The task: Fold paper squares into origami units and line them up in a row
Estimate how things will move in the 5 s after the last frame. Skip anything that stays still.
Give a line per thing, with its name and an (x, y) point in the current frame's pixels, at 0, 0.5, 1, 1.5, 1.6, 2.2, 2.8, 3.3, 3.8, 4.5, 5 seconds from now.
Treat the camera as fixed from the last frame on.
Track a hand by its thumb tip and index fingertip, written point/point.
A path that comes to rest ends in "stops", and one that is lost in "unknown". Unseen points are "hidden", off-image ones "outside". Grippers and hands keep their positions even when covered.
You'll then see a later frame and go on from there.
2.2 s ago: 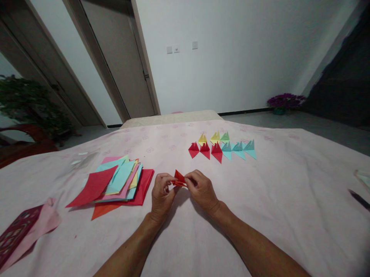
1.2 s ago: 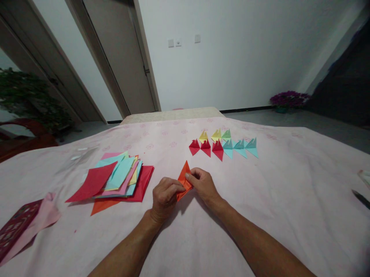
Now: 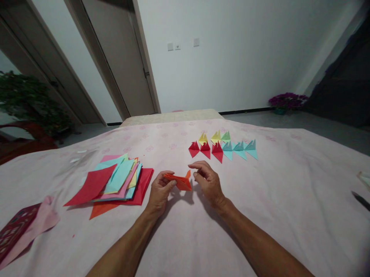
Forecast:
folded orange origami paper: (182, 182) (178, 180) (177, 183) (175, 185) (175, 185) (178, 182) (180, 181) (179, 182) (179, 183) (175, 185) (171, 185)
left hand: (176, 180)/(172, 174) (176, 180)/(173, 178) (174, 181)/(178, 177) (174, 179)/(179, 177) (175, 179)/(181, 176) (175, 178)/(183, 175) (178, 182)/(183, 171) (179, 183)/(181, 170) (179, 184)/(179, 171) (175, 186)/(175, 179) (167, 183)/(166, 182)
right hand: (195, 175)/(189, 168) (187, 178)/(179, 174) (185, 174)/(178, 178) (179, 181)/(180, 187) (178, 182)/(178, 186) (182, 183)/(182, 181) (185, 180)/(181, 173) (181, 181)/(178, 175) (177, 183)/(178, 176) (176, 181)/(179, 175) (177, 186)/(176, 188)

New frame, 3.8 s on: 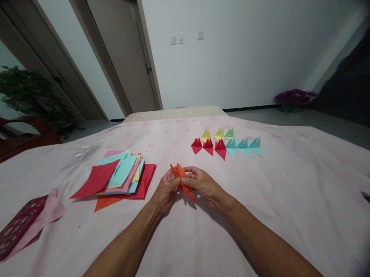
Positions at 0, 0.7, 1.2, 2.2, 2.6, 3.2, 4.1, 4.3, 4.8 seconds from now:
folded orange origami paper: (182, 179) (178, 181) (174, 180) (177, 176) (181, 174) (181, 171) (184, 178) stops
left hand: (182, 180)/(182, 168) (179, 182)/(178, 175) (170, 178)/(169, 177) (175, 176)/(172, 176) (181, 180)/(178, 178) (182, 177)/(181, 175) (183, 178)/(183, 177) (184, 180)/(184, 177) (179, 177)/(179, 174)
right hand: (180, 179)/(181, 172) (179, 177)/(182, 171) (180, 181)/(179, 184) (181, 183)/(181, 178) (185, 180)/(183, 178) (187, 178)/(185, 178) (186, 175)/(184, 174) stops

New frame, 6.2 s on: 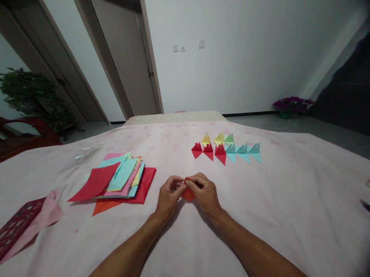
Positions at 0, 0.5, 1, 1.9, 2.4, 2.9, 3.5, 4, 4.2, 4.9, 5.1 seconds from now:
folded orange origami paper: (187, 192) (179, 181) (180, 178) (180, 179) (187, 178) (183, 180) (185, 180) (184, 182) (185, 183) (188, 188) (188, 186)
left hand: (186, 185)/(184, 185) (176, 177)/(177, 178) (183, 183)/(182, 180) (184, 184)/(184, 181) (184, 182)/(185, 176) (185, 184)/(183, 182) (183, 182)/(180, 185) (180, 183)/(179, 185) (181, 184)/(180, 186) (185, 185)/(187, 184) (183, 185)/(186, 183)
right hand: (187, 181)/(186, 183) (189, 181)/(186, 176) (187, 183)/(190, 180) (186, 184)/(185, 184) (189, 177)/(189, 180) (186, 181)/(187, 184) (185, 183)/(184, 185) (186, 184)/(186, 188) (186, 183)/(187, 185) (188, 179)/(188, 180) (188, 181)/(190, 175)

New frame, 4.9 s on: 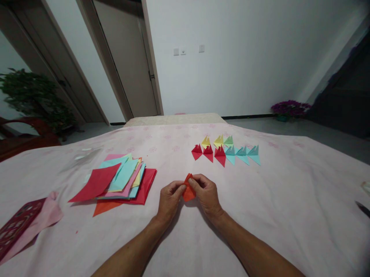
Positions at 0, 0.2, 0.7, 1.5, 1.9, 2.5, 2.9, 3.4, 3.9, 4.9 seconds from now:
left hand: (186, 186)/(188, 185) (184, 186)/(186, 184) (181, 185)/(182, 187) (181, 186)/(182, 190) (183, 186)/(183, 189) (185, 185)/(183, 188) (185, 184)/(185, 188) (183, 184)/(185, 182) (188, 186)/(186, 180) (200, 212)/(200, 191)
right hand: (189, 180)/(189, 181) (189, 182)/(190, 177) (189, 185)/(187, 185) (189, 188)/(183, 187) (188, 188)/(184, 188) (187, 186)/(186, 188) (188, 184)/(188, 188) (187, 182)/(187, 184) (190, 180)/(190, 184) (194, 178)/(198, 178)

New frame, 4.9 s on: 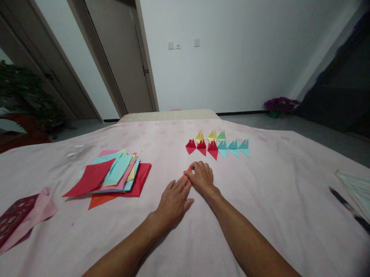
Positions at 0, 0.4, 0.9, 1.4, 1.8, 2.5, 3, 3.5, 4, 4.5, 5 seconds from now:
folded orange origami paper: (187, 177) (187, 178) (187, 177) (189, 172) (179, 178) stops
left hand: (192, 200)/(193, 182) (191, 206)/(192, 186) (180, 182)/(180, 178) (187, 176)/(183, 175) (177, 175)/(182, 174) (172, 185)/(182, 180) (174, 175)/(178, 173) (174, 176)/(178, 172) (174, 171)/(175, 173) (174, 172)/(173, 170) (176, 173)/(178, 170)
right hand: (187, 171)/(191, 170) (187, 168)/(192, 165) (193, 161)/(193, 165) (201, 154)/(195, 160) (191, 167)/(188, 166) (185, 179)/(181, 178) (183, 176)/(180, 175) (182, 177)/(179, 173) (183, 171)/(184, 173) (185, 171)/(186, 169) (182, 174)/(184, 173)

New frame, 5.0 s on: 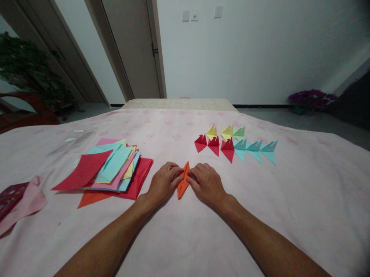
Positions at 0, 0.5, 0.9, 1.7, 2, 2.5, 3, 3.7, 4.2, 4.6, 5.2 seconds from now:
folded orange origami paper: (183, 182) (184, 181) (183, 181) (185, 179) (185, 176) (185, 174) (185, 173) (190, 178) stops
left hand: (182, 177)/(184, 172) (183, 183)/(185, 172) (187, 186)/(185, 170) (186, 189)/(185, 172) (188, 200)/(192, 180) (186, 191)/(191, 181) (182, 170)/(186, 168) (186, 175)/(183, 162) (181, 178)/(190, 175) (183, 179)/(188, 175) (185, 175)/(185, 173)
right hand: (189, 178)/(191, 178) (189, 179)/(184, 176) (189, 182)/(184, 180) (193, 178)/(185, 171) (196, 176)/(186, 168) (201, 175)/(189, 165) (203, 170)/(196, 160) (195, 171)/(197, 155) (199, 175)/(190, 172) (198, 180)/(193, 179) (198, 176)/(201, 177)

